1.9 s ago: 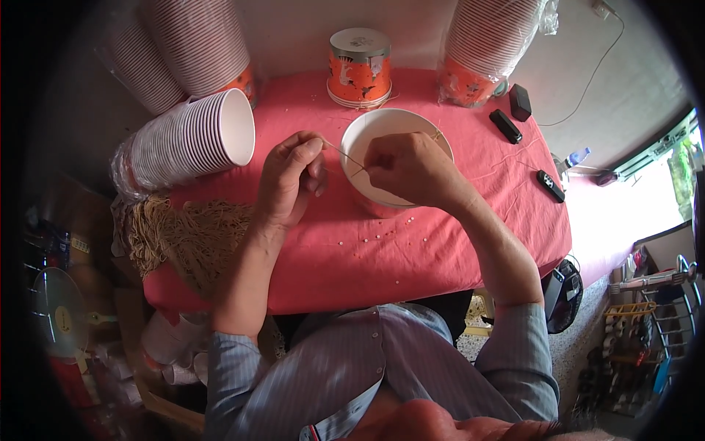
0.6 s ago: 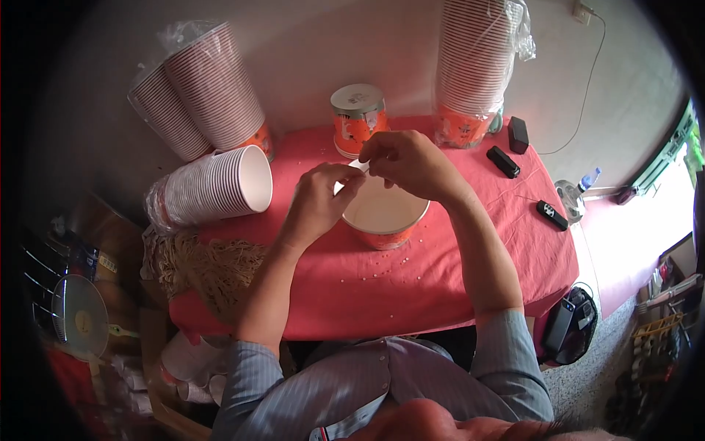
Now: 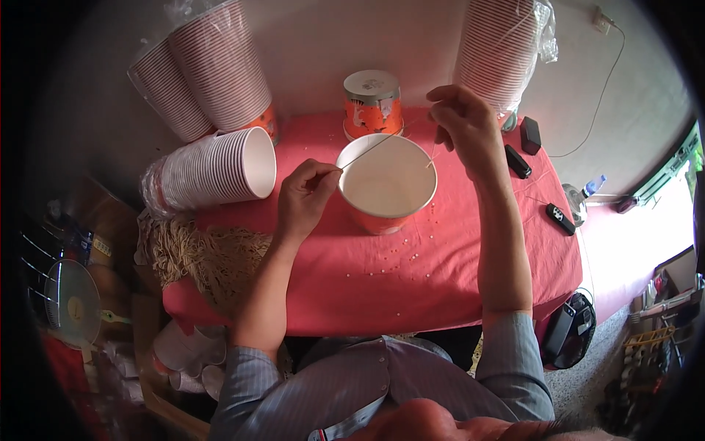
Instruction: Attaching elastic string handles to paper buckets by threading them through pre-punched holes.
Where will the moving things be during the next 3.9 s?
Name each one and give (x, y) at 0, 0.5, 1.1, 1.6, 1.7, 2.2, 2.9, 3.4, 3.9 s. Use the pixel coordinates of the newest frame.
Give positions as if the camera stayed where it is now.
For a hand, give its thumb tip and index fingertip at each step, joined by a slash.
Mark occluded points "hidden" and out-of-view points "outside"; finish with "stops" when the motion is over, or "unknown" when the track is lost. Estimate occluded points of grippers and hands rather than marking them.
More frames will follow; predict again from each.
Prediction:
orange printed paper bucket: (387, 183) (391, 181) (394, 180) (393, 179) (394, 179) (393, 178) (366, 164) (325, 197) (333, 164)
tan elastic string: (383, 141) (351, 175) (354, 172) (352, 176) (353, 176) (357, 181) (373, 166) (320, 163) hidden
left hand: (337, 174)/(338, 174) (342, 174)/(349, 171) (346, 177)/(352, 173) (346, 179)/(351, 177) (346, 179)/(351, 178) (358, 189)/(357, 178) (335, 181)/(333, 173) (291, 154)/(295, 154) (285, 161)/(278, 148)
right hand: (435, 110)/(427, 99) (357, 176)/(351, 152) (362, 175)/(362, 168) (358, 172)/(360, 168) (359, 173)/(361, 170) (367, 182)/(363, 181) (401, 143)/(407, 138) (360, 206)/(353, 178) (370, 152)/(362, 121)

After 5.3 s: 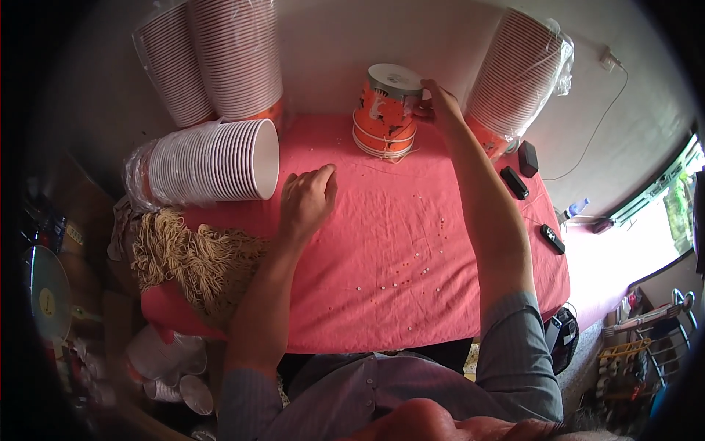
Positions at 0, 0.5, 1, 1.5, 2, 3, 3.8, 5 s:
orange printed paper bucket: hidden hidden hidden hidden (262, 161) (330, 174) (379, 210) (431, 220)
left hand: (333, 178)/(332, 170) (332, 178)/(331, 170) (335, 179)/(333, 171) (277, 155)/(282, 137) (244, 151)/(240, 143) (248, 155)/(244, 138) (234, 256)/(234, 247) (341, 236)/(345, 225)
right hand: (424, 81)/(419, 87) (420, 85)/(416, 94) (417, 88)/(418, 92) (382, 96)/(389, 85) (258, 174)/(264, 170) (364, 207)/(362, 201) (424, 212)/(413, 212) (384, 244)/(359, 188)

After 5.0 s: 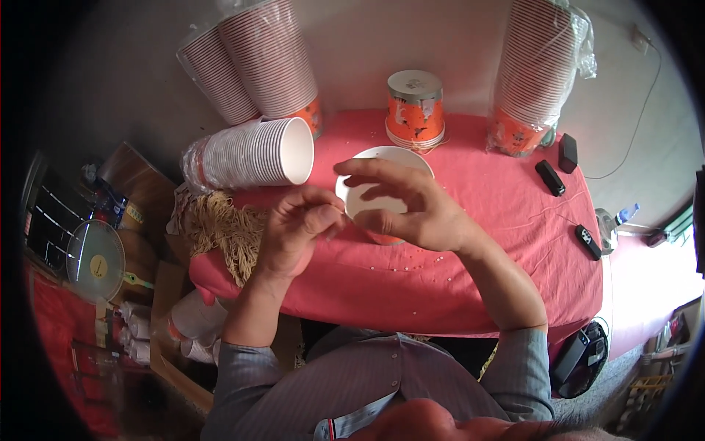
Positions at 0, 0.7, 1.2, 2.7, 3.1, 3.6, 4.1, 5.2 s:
orange printed paper bucket: (384, 190) (384, 190) (390, 191) (354, 159) (353, 159) (339, 159) (339, 162) (342, 148)
tan elastic string: (346, 216) (394, 156) (406, 136) (413, 229) (412, 230) (411, 232) (417, 232) (401, 212)
left hand: (328, 210)/(334, 201) (380, 166)/(387, 153) (380, 232)/(382, 212) (361, 183)/(356, 175) (364, 185)/(359, 175) (374, 190)/(364, 184) (377, 196)/(370, 191) (361, 194)/(358, 192)
right hand: (366, 219)/(344, 171) (402, 156)/(393, 162) (420, 135)/(410, 141) (384, 173)/(382, 169) (386, 173)/(384, 168) (385, 172)/(384, 167) (388, 170)/(393, 176) (395, 158)/(386, 164)

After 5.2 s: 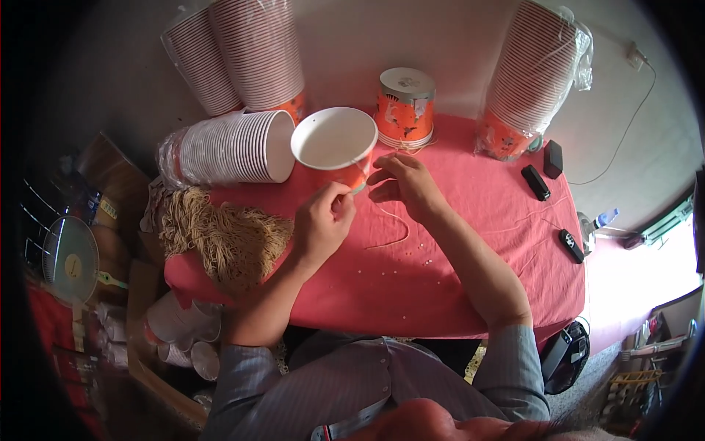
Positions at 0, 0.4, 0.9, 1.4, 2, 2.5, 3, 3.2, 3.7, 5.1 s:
orange printed paper bucket: (335, 149) (335, 149) (335, 149) (335, 149) (335, 149) (334, 145) (378, 154) (377, 145) stops
tan elastic string: (391, 215) (373, 204) (371, 206) (372, 205) (369, 209) (368, 208) (385, 220) (382, 218) (376, 217) (380, 212)
left hand: (351, 196)/(347, 194) (345, 190)/(344, 191) (360, 199)/(359, 198) (342, 181)/(349, 177) (339, 177)/(346, 178) (325, 164)/(318, 151) (334, 155)/(331, 155) (356, 177)/(358, 183) (367, 182)/(370, 181) (362, 181)/(364, 174)
right hand: (386, 159)/(376, 164) (366, 193)/(358, 189) (363, 187)/(358, 189) (376, 179)/(369, 170) (361, 185)/(363, 172) (363, 188)/(360, 182) (385, 182)/(380, 178) (385, 181)/(379, 178) (376, 177)/(372, 173) (379, 181)/(374, 176)

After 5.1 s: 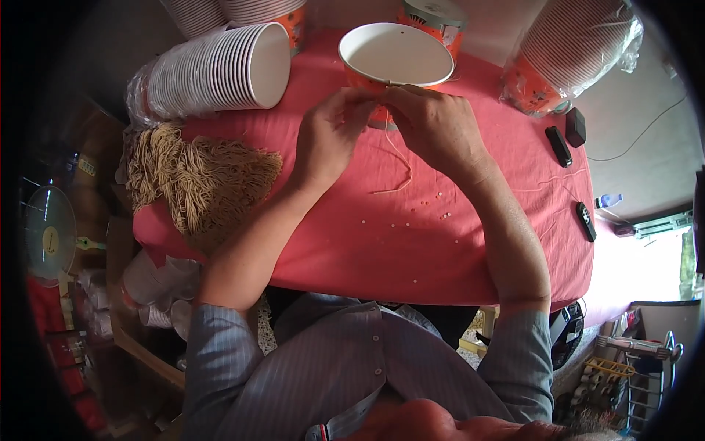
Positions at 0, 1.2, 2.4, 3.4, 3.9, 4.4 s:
tan elastic string: (393, 146) (396, 146) (386, 122) stops
left hand: (373, 105)/(376, 97) (376, 107)/(381, 112) (379, 116)/(382, 117) (377, 118)/(381, 117) (375, 117)/(385, 117) (380, 112)/(387, 110)
right hand: (396, 107)/(389, 101) (396, 108)/(392, 105) (391, 127)/(388, 110) (391, 121)/(381, 115) (393, 119)/(384, 117) (392, 122)/(385, 124)

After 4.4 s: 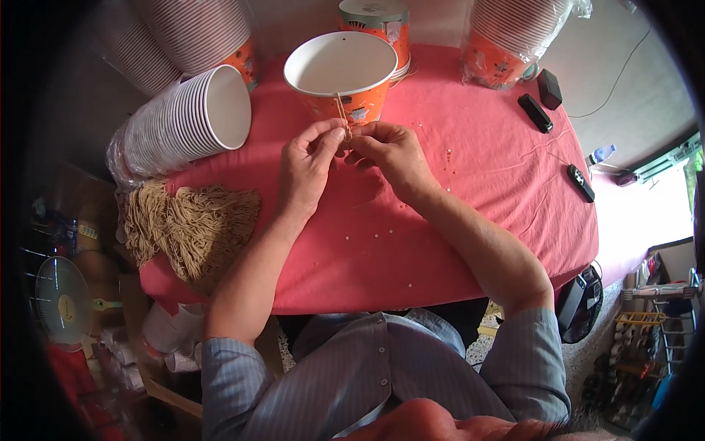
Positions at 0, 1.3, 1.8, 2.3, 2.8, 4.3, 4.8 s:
left hand: (338, 129)/(346, 125) (345, 138)/(350, 137) (345, 138)/(351, 135) (343, 136)/(350, 135) (341, 136)/(349, 137) (350, 137)/(353, 129) (344, 133)/(351, 132)
right hand: (353, 135)/(347, 138) (358, 144)/(352, 153) (353, 149)/(349, 152) (357, 151)/(354, 155) (357, 151)/(353, 156) (358, 156)/(358, 162) (357, 157)/(354, 162)

